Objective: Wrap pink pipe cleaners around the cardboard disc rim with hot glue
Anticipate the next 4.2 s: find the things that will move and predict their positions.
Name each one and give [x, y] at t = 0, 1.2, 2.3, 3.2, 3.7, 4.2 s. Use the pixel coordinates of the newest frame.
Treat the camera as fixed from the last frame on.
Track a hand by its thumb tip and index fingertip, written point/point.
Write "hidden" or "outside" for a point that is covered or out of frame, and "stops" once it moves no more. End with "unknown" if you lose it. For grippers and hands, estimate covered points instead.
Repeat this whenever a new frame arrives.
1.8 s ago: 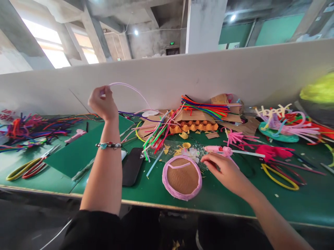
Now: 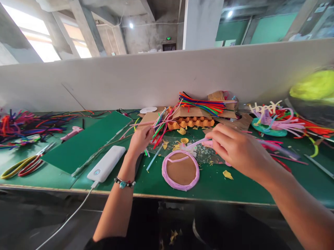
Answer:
long pink pipe cleaner: hidden hidden hidden [136, 94] [110, 111] [145, 119]
left hand: [152, 131]/[154, 136] [144, 132]/[145, 136] unknown
right hand: [213, 138]/[208, 142] [165, 126]/[162, 130] [194, 146]/[191, 150] [208, 160]/[205, 167] [190, 154]/[185, 159] [146, 108]/[146, 111]

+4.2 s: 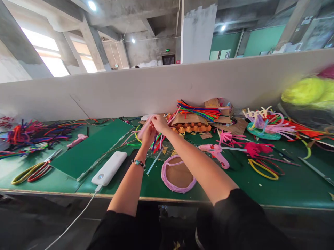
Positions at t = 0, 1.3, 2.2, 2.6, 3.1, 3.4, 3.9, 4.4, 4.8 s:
long pink pipe cleaner: [146, 126] [240, 175] [222, 146] [170, 116] [225, 117] [264, 166] [235, 175] [202, 154] [199, 154]
purple pipe cleaner: hidden [153, 129] [150, 135] [148, 136] [147, 141] stops
left hand: [154, 128]/[158, 127] [148, 142]/[152, 142] [153, 143]/[152, 152] [152, 145]/[151, 153] [113, 141]/[117, 143] [123, 143]/[124, 143] [132, 149]/[133, 152] [142, 153]/[140, 163] [162, 172]/[163, 169]
right hand: [146, 116]/[146, 119] [251, 214]/[245, 222] [191, 173]/[192, 181] [153, 158]/[156, 163] [179, 159]/[181, 170] [213, 219]/[208, 223] [222, 190]/[216, 187] [204, 158]/[202, 152] [180, 162]/[178, 163]

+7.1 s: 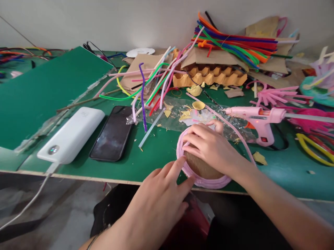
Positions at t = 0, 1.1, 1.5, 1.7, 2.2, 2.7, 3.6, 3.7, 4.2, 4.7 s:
cardboard disc with pink rim: [205, 159] [205, 159] [204, 158] [204, 158] [206, 159] [205, 158] [207, 161] [207, 161] [211, 164] [212, 164]
left hand: [179, 196]/[194, 179] [185, 198]/[194, 179] [185, 199]/[194, 179] [184, 197]/[193, 181] [185, 199]/[194, 181] [188, 206]/[196, 179] [194, 219]/[199, 185] [196, 218]/[200, 185] [202, 230]/[198, 189] [196, 205]/[195, 188]
right hand: [185, 141]/[184, 145] [188, 137]/[191, 144] [187, 136]/[189, 144] [188, 138]/[188, 145] [187, 136]/[188, 140] [187, 136]/[189, 140] [195, 133]/[193, 139] [195, 134]/[193, 139] [198, 138]/[194, 142] [196, 137]/[194, 141]

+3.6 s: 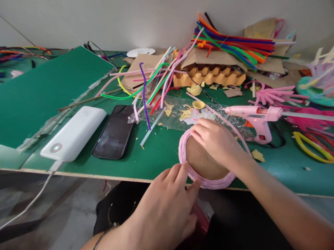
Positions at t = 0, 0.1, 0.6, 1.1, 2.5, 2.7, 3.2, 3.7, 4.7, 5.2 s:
cardboard disc with pink rim: [207, 158] [207, 158] [211, 161] [212, 161] [219, 157] [219, 156] [221, 155] stops
left hand: [196, 214]/[200, 181] [197, 213]/[201, 182] [203, 224]/[199, 185] [197, 200]/[196, 184] [183, 164]/[192, 163] [186, 164]/[192, 162] [182, 165]/[193, 159] [183, 166]/[195, 157] [185, 167]/[195, 157] [186, 168]/[195, 151]
right hand: [195, 131]/[193, 137] [196, 132]/[193, 138] [198, 136]/[194, 140] [196, 135]/[195, 139] [198, 134]/[198, 140] [198, 134]/[196, 139] [215, 131]/[206, 133] [204, 141]/[195, 144] [204, 140]/[198, 146] [236, 126]/[237, 135]

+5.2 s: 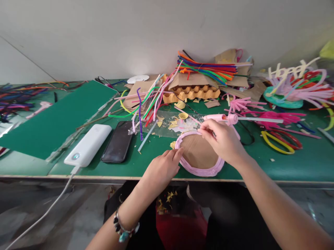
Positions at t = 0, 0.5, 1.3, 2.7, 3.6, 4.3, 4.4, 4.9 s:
cardboard disc with pink rim: [200, 153] [200, 153] [204, 143] [205, 133] [203, 137] [200, 139] [199, 139] [203, 141]
left hand: [174, 166]/[181, 152] [179, 141]/[177, 140] [179, 134]/[183, 135] [141, 115]/[139, 114] [171, 130]/[173, 136] [169, 131]/[171, 139] [169, 131]/[171, 140] [172, 138]/[171, 143]
right hand: [201, 129]/[203, 136] [220, 140]/[219, 146] [227, 134]/[220, 126] [231, 129]/[232, 119] [226, 139]/[232, 122] [224, 137]/[225, 122] [224, 137]/[225, 123] [227, 135]/[225, 124]

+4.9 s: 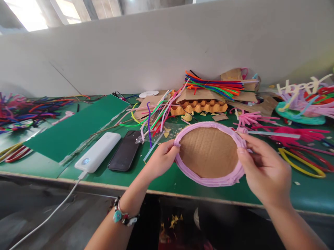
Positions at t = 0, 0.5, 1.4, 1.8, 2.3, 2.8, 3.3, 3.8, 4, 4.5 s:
cardboard disc with pink rim: [210, 153] [204, 152] [204, 156] [208, 154] [211, 148] [216, 142] [212, 142] [212, 141] [214, 138] [211, 137]
left hand: [178, 148]/[177, 154] [174, 145]/[171, 151] [174, 147]/[168, 154] [183, 158]/[189, 152] [193, 162]/[193, 142] [194, 158]/[191, 154] [184, 154]/[186, 154] [188, 154]/[187, 150] [195, 156]/[190, 147] [201, 158]/[193, 152]
right hand: [236, 149]/[233, 137] [232, 148]/[227, 137] [230, 148]/[226, 138] [237, 145]/[232, 138] [244, 143]/[241, 135] [249, 143]/[247, 135] [246, 145]/[245, 136] [247, 144]/[246, 136] [248, 144]/[247, 135] [237, 146]/[230, 132]

